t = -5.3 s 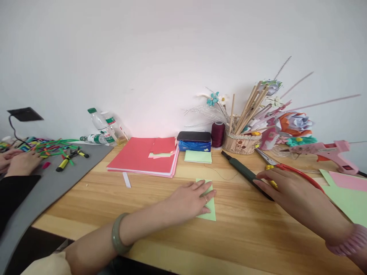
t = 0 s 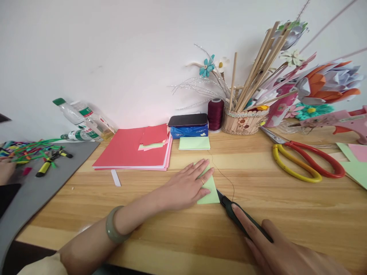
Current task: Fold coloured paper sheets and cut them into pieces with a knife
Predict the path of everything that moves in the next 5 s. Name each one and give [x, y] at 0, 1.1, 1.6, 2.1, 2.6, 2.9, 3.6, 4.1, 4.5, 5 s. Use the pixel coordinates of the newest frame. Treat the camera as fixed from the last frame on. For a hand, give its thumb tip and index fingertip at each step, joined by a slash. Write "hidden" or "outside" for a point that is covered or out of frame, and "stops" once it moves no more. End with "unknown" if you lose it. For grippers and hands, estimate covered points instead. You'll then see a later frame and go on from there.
dark green utility knife: [244, 220] [235, 201] [234, 197] [232, 194] [231, 192] [229, 189] [228, 188] [227, 186] [226, 185] [252, 163]
right hand: [258, 237]/[232, 206] [269, 227]/[229, 188] [259, 219]/[226, 185] [254, 214]/[224, 182] [251, 208]/[223, 180] [244, 204]/[222, 176] [249, 204]/[222, 179] [244, 201]/[221, 177] [243, 199]/[220, 176] [266, 174]/[251, 152]

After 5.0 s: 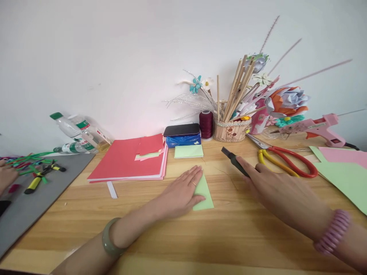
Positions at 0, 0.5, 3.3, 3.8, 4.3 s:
folded light green paper: [204, 192] [208, 195] [196, 187] stops
pink hot glue gun: [321, 127] [321, 127] hidden hidden [288, 203]
left hand: [205, 197]/[204, 172] [208, 207]/[209, 179] unknown
right hand: [253, 177]/[240, 158] [253, 173]/[249, 166] unknown

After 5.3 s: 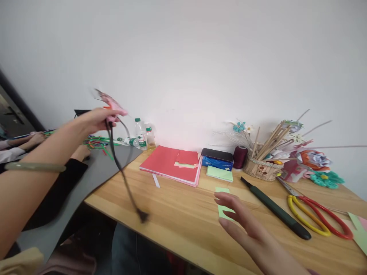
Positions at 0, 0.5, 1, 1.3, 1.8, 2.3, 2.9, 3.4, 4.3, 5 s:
folded light green paper: [225, 204] [225, 204] [225, 204] [225, 204] [225, 203] [222, 194] [222, 195] [222, 196] [226, 200] [228, 173]
pink hot glue gun: [141, 150] [117, 140] [117, 153] stops
small red paper sheet: [187, 157] [187, 157] [187, 157] [187, 157] [187, 157] [191, 157] [189, 157] [194, 163] [208, 180] [206, 179]

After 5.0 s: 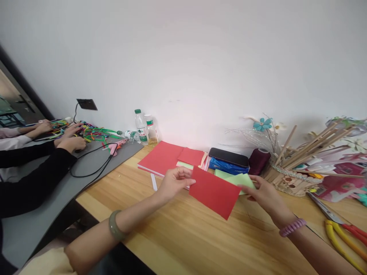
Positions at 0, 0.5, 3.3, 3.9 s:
folded light green paper: [241, 182] [233, 185] stops
small red paper sheet: [214, 192] [237, 216] [234, 224] [262, 207]
left hand: [197, 180]/[193, 178] [213, 196]/[206, 194] [212, 227]/[213, 215] [234, 216]/[222, 210]
right hand: [236, 183]/[237, 180] [248, 211]/[239, 206] [250, 248]/[240, 235] [259, 206]/[255, 211]

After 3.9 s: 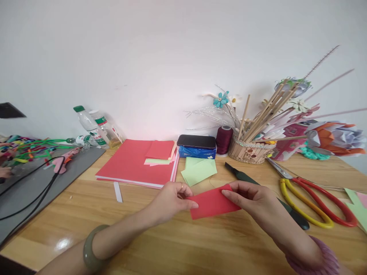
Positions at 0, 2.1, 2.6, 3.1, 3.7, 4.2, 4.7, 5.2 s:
small red paper sheet: [213, 202] [210, 207] stops
translucent glue stick: hidden [292, 115] hidden hidden hidden hidden hidden [278, 168]
orange and white paper flower: [342, 138] [342, 138] [342, 138] [342, 138] [334, 104] [339, 131] [303, 104] [279, 86]
bunch of wooden sticks: [268, 113] [268, 113] [268, 113] [268, 113] [282, 110] [270, 115] [259, 112] [250, 110]
left hand: [200, 206]/[190, 202] [196, 196]/[190, 198] stops
right hand: [222, 189]/[221, 194] [287, 116]/[282, 123] unknown

